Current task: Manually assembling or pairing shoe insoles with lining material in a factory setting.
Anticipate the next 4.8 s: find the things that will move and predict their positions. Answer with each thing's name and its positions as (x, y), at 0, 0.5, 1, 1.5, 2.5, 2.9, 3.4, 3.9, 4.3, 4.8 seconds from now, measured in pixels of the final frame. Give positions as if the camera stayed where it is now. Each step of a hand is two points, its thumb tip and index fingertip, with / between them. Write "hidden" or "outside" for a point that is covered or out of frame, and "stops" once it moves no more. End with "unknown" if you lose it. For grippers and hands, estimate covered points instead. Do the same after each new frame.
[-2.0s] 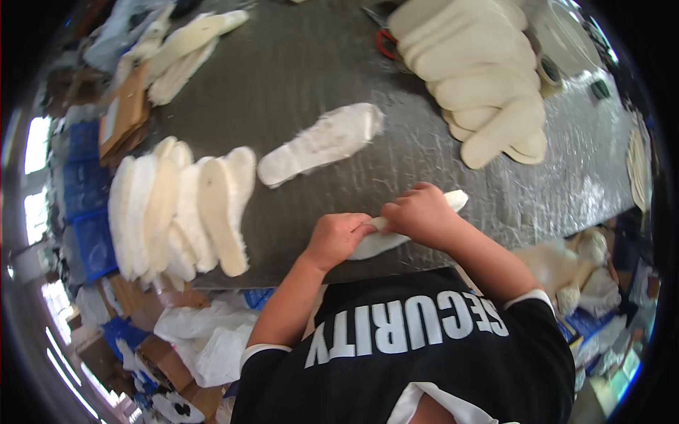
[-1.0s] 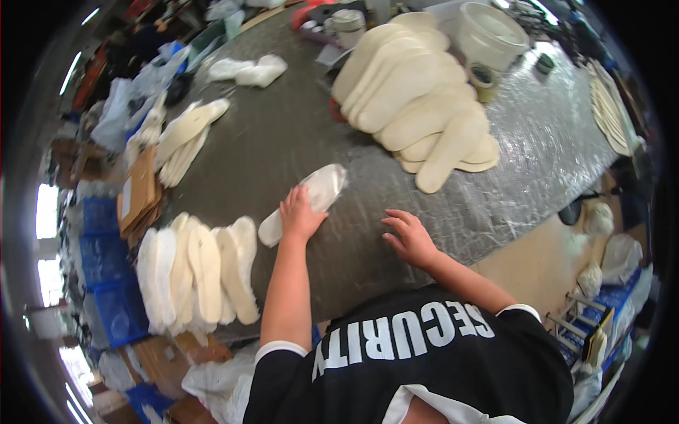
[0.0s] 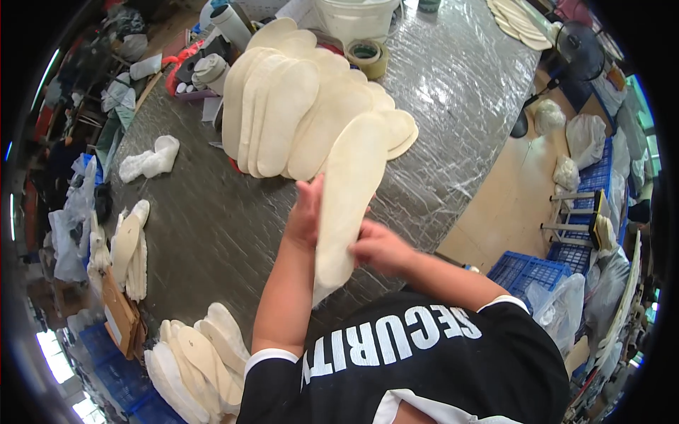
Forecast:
white fur lining: (328, 263) (334, 254) (352, 235) (354, 221) (359, 221) (360, 219) (345, 224) (328, 243) (328, 245) (324, 239)
beige felt insole: (347, 201) (285, 274) (319, 277) (321, 276) (324, 273) (324, 272) (343, 264) (352, 273) (353, 272) (355, 258)
left hand: (301, 182)/(353, 174) (254, 310)/(299, 274) (334, 319)/(302, 281) (337, 320)/(305, 280) (336, 316)/(308, 275) (336, 314)/(309, 273) (334, 302)/(313, 269) (317, 294)/(313, 293) (320, 288)/(316, 288) (320, 291)/(315, 275)
right hand: (349, 251)/(333, 234) (333, 292)/(327, 279) (350, 244)/(348, 245) (348, 251)/(349, 256) (350, 250)/(347, 255) (350, 247)/(347, 254) (368, 252)/(370, 253) (389, 253)/(391, 252) (391, 251)/(395, 247) (329, 300)/(314, 280)

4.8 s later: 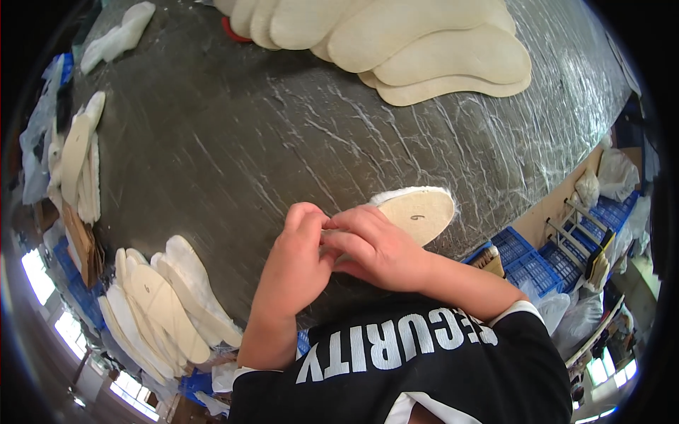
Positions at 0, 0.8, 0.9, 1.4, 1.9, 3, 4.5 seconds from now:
white fur lining: (380, 199) (323, 234) (325, 233) (322, 242) (324, 246) (344, 259) (389, 228)
beige felt insole: (398, 219) (351, 245) (354, 244) (364, 249) (368, 249) (368, 266) (397, 255)
left hand: (328, 248)/(326, 225) (298, 257)/(308, 254) (305, 255)/(312, 252) (308, 258)/(317, 252) (314, 262)/(323, 255) (332, 299)/(323, 283) (349, 297)/(350, 293)
right hand: (341, 269)/(328, 242) (338, 262)/(334, 256) (344, 261)/(340, 254) (344, 244)/(347, 236) (347, 242)/(349, 236) (366, 282)/(348, 252) (372, 304)/(368, 292)

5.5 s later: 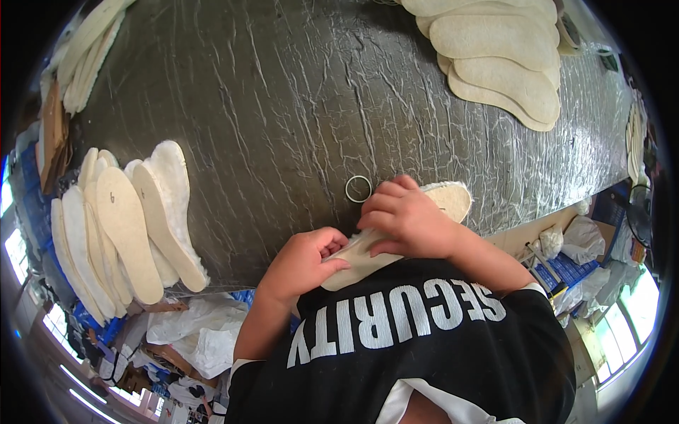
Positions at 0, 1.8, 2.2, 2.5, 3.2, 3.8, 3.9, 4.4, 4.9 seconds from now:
white fur lining: (366, 235) (383, 263) (382, 268) (360, 270) (351, 274) (354, 160) (349, 163) (331, 181) (335, 196)
beige felt insole: (384, 244) (389, 256) (367, 248) (353, 254) (348, 261) (355, 183) (354, 185) (337, 192) (337, 195)
left hand: (345, 268)/(344, 251) (350, 250)/(355, 251) (350, 247)/(352, 248) (333, 261)/(321, 247) (329, 263)/(323, 263) (294, 234)/(292, 237) (280, 231)/(275, 231) (322, 212)/(308, 190) (316, 206)/(318, 203)
right hand: (379, 257)/(366, 230) (353, 234)/(336, 241) (356, 254)/(364, 251) (365, 270)/(364, 261) (367, 274)/(368, 267) (351, 224)/(331, 200) (352, 217)/(339, 187) (351, 205)/(348, 179) (352, 215)/(350, 197)

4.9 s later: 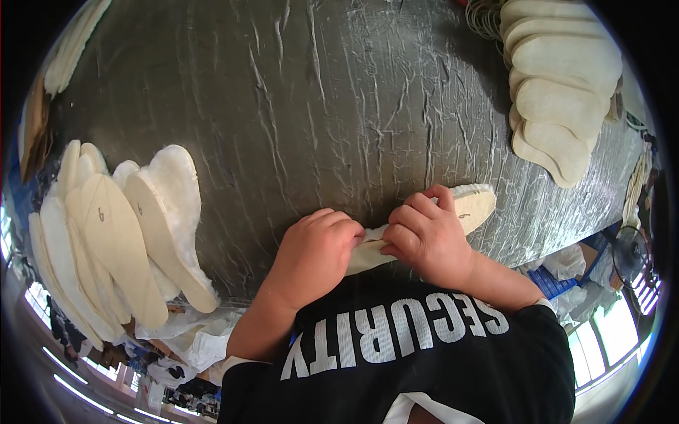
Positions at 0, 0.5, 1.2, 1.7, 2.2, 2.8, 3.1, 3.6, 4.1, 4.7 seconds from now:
white fur lining: (376, 232) (374, 245) (373, 213) (373, 166) hidden hidden hidden hidden hidden hidden
beige felt insole: (387, 242) (397, 244) (391, 226) (382, 172) (136, 229) (137, 242) stops
rubber band: (412, 255) (412, 255) (412, 255) (412, 255) (410, 217) (439, 29) outside stops
beige felt insole: (562, 56) (562, 56) (562, 56) (562, 56) (562, 56) (562, 56) (566, 44) (562, 39) (599, 210) (407, 144)
left hand: (353, 240)/(356, 236) (358, 257)/(356, 254) (363, 232)/(353, 224) (338, 186)/(326, 191) (142, 294)/(132, 284) (391, 147)/(380, 128) (483, 37)/(482, 1) (504, 52)/(498, 36) outside unknown
right hand: (389, 252)/(394, 237) (393, 256)/(390, 250) (392, 228)/(398, 213) (377, 198)/(366, 139) (407, 210)/(411, 203) outside (524, 67)/(530, 59) (503, 19)/(528, 39) (567, 226)/(574, 220) (431, 204)/(425, 191)

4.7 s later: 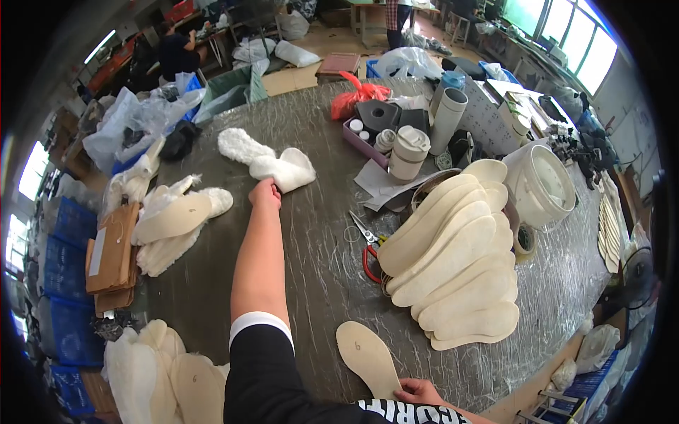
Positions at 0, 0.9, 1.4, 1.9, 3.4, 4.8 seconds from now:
beige felt insole: (370, 363) (467, 370) (473, 373) stops
white fur lining: (284, 171) (391, 421) outside outside (367, 402) (369, 399)
fur-lined beige insole: (243, 147) (243, 147) (243, 147) (243, 147) (243, 147) (282, 337)
left hand: (271, 178)/(267, 180) (349, 404)/(357, 399) (343, 423)/(349, 420) (356, 418)/(359, 414) (267, 186)/(261, 184) (211, 326)/(218, 316)
right hand: (394, 393)/(391, 387) (457, 381)/(460, 364) outside/(397, 418) outside (410, 408)/(407, 395) (427, 396)/(430, 384)

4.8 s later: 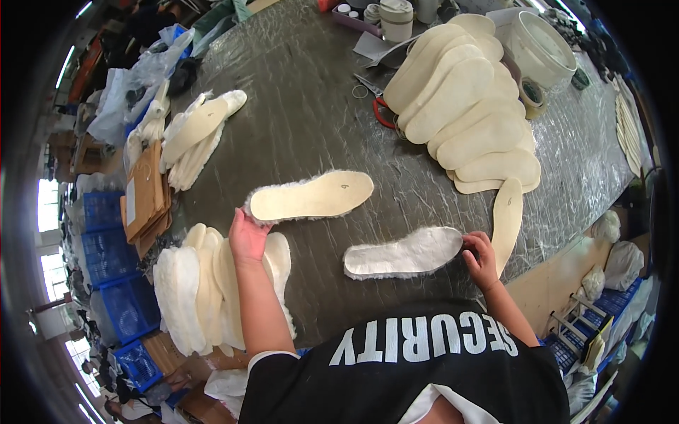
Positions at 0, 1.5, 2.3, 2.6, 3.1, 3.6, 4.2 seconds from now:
fur-lined beige insole: (310, 197) (321, 294) (297, 335) (279, 320) (280, 332) (271, 342) (177, 280)
left hand: (243, 212)/(249, 201) (288, 312)/(287, 310) (271, 306)/(268, 306) (241, 321)/(238, 324) (246, 344)/(246, 346) (239, 356)/(237, 356) (169, 322)/(164, 314)
right hand: (462, 254)/(463, 241) (323, 287)/(311, 270) (338, 347)/(325, 353) (334, 346)/(305, 345) (350, 276)/(344, 273) (348, 270)/(339, 267) (444, 226)/(442, 222)

